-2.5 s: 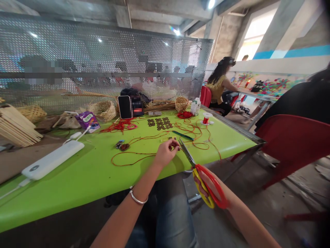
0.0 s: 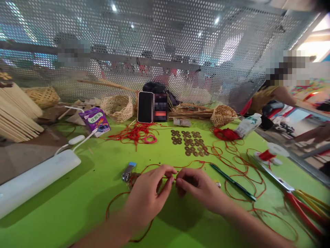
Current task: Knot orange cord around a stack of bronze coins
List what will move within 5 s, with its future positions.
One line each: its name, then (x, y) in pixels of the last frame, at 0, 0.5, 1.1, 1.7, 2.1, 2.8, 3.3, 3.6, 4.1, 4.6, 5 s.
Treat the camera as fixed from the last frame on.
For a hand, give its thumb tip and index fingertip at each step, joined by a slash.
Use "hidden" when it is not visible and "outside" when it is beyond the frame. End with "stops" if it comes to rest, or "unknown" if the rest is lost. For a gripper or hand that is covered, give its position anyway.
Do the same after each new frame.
stack of bronze coins: (133, 180) (133, 180) (133, 180) (133, 180) (133, 180) (137, 183) (138, 185) (137, 187) (140, 184) (141, 179) (143, 184)
thin orange cord: (152, 165) (152, 165) (152, 165) (152, 165) (152, 165) (152, 165) (152, 165) (152, 165) (148, 168) (148, 175) (151, 175)
red cord loop: (121, 200) (181, 157) (175, 150) (177, 157) (166, 222) stops
left hand: (170, 179)/(175, 176) (154, 168)/(158, 168) (129, 161)/(130, 162) (130, 168)/(128, 176) (140, 208)/(140, 202) (134, 188)/(139, 181) (138, 191)/(143, 178) (139, 192)/(144, 184) (137, 190)/(141, 184) (135, 184)/(139, 185) (139, 178)/(142, 186)
right hand: (174, 182)/(178, 190) (213, 149)/(216, 158) (229, 142)/(233, 148) (238, 139)/(243, 145) (219, 154)/(222, 159) (167, 193)/(157, 178) (150, 218)/(147, 183) (158, 198)/(152, 181) (149, 175)/(146, 173) (152, 174)/(152, 177) (150, 179)/(149, 178)

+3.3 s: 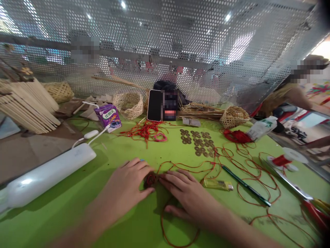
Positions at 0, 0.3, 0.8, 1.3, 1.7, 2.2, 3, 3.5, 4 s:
stack of bronze coins: (151, 180) (151, 182) (153, 179) (154, 175) (156, 179) (162, 177) (168, 177) (166, 180) (165, 183)
thin orange cord: (168, 163) (168, 163) (159, 164) (158, 172) (163, 172) (167, 171) (169, 170) (171, 163) (173, 165)
left hand: (150, 186)/(155, 174) (152, 187)/(156, 179) (149, 185)/(153, 179) (148, 179)/(152, 180) (152, 173)/(154, 181) (156, 177)/(159, 177) (163, 181)/(165, 183) (167, 182)/(169, 179) (164, 185)/(167, 181)
right hand: (163, 213)/(159, 179) (171, 194)/(164, 177) (160, 172)/(158, 170) (163, 170)/(163, 174) (163, 175)/(161, 175) (166, 174)/(164, 172) (171, 171)/(168, 176) (170, 167)/(165, 166) (174, 182)/(173, 183)

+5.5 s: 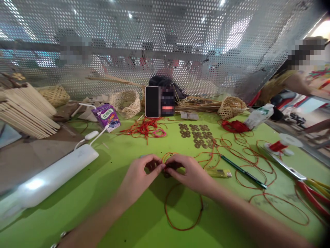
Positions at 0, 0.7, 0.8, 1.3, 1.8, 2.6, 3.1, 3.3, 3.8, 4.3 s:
stack of bronze coins: (167, 172) (168, 173) (169, 174) (169, 174) (169, 175) (170, 176) (169, 173) (168, 174) (167, 180) (162, 180)
thin orange cord: (169, 155) (170, 154) (170, 154) (173, 153) (174, 153) (177, 152) (176, 153) (177, 152) (175, 159) (185, 155)
left hand: (163, 164)/(163, 168) (165, 167)/(165, 168) (164, 166)/(164, 167) (164, 168)/(165, 168) (163, 170)/(165, 169) (168, 170)/(168, 169) (168, 171)/(165, 174) (168, 173)/(165, 175) (169, 177)/(162, 180) (163, 176)/(157, 178)
right hand: (169, 170)/(164, 170) (167, 168)/(166, 170) (167, 168)/(167, 169) (170, 165)/(170, 166) (166, 167)/(167, 167) (167, 164)/(171, 168) (166, 164)/(169, 169) (167, 163)/(170, 167) (180, 145)/(183, 148) (220, 123)/(221, 125)

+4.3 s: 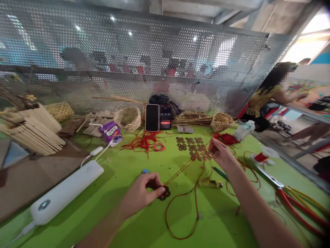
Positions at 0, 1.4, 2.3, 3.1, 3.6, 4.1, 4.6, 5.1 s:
stack of bronze coins: (164, 193) (164, 197) (163, 187) (165, 183) (165, 183) (165, 187) (166, 181) (161, 188)
thin orange cord: (183, 168) (189, 168) (191, 169) (191, 168) (192, 168) (191, 168) (192, 166) (175, 186)
left hand: (165, 189)/(160, 192) (163, 197)/(161, 198) (165, 183)/(165, 186) (164, 182)/(163, 179) (164, 184)/(166, 175) (165, 193)/(170, 180) (166, 189)/(165, 174) (165, 186)/(162, 192)
right hand: (211, 140)/(213, 141) (170, 192)/(165, 189) (171, 190)/(167, 190) (173, 182)/(173, 187) (172, 184)/(171, 192) (171, 188)/(174, 196) (173, 182)/(174, 190) (171, 187)/(168, 189)

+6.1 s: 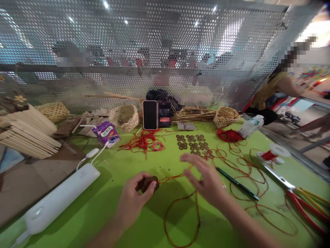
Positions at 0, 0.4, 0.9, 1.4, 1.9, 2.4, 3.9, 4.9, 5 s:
stack of bronze coins: (151, 184) (154, 192) (156, 191) (157, 192) (155, 189) (144, 177) (150, 187) stops
thin orange cord: (173, 177) (179, 177) (184, 176) (173, 190) (174, 182) (175, 166) (171, 175) (179, 175) (179, 177)
small metal tool with blue tip: (142, 177) (142, 177) (142, 177) (142, 177) (142, 177) hidden (131, 173) stops
left hand: (155, 183)/(154, 185) (160, 193)/(160, 195) (163, 192)/(163, 195) (164, 193)/(164, 196) (161, 188)/(160, 192) (148, 175)/(148, 178) (152, 188)/(155, 184) (150, 188)/(153, 185) (158, 189)/(161, 178)
right hand: (185, 170)/(181, 161) (165, 191)/(164, 198) (167, 192)/(165, 198) (170, 194)/(166, 193) (184, 176)/(183, 180) (199, 157)/(199, 159) (186, 178)/(184, 177) (210, 154)/(210, 153) (203, 163)/(203, 161)

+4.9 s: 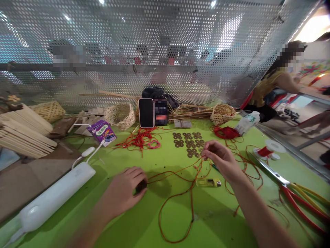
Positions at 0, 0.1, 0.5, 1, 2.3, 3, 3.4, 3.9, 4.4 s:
stack of bronze coins: (141, 185) (142, 185) (142, 184) (142, 184) (142, 184) (142, 184) (144, 186) (146, 189) (155, 180)
thin orange cord: (173, 173) (172, 174) (167, 173) (171, 173) (172, 172) (171, 173) (169, 175) (183, 171) (165, 172)
left hand: (145, 186)/(148, 183) (152, 187)/(156, 176) (169, 202)/(171, 204) (160, 189)/(165, 188) (158, 204)/(168, 207) (211, 225)/(220, 199) (154, 196)/(158, 180) (146, 193)/(151, 184) (158, 178)/(160, 179)
right hand: (204, 151)/(204, 150) (196, 160)/(197, 159) (176, 189)/(175, 189) (203, 168)/(194, 165) (191, 163)/(188, 163) (202, 158)/(198, 161) (185, 168)/(181, 168) (157, 182)/(153, 182) (162, 172)/(160, 174)

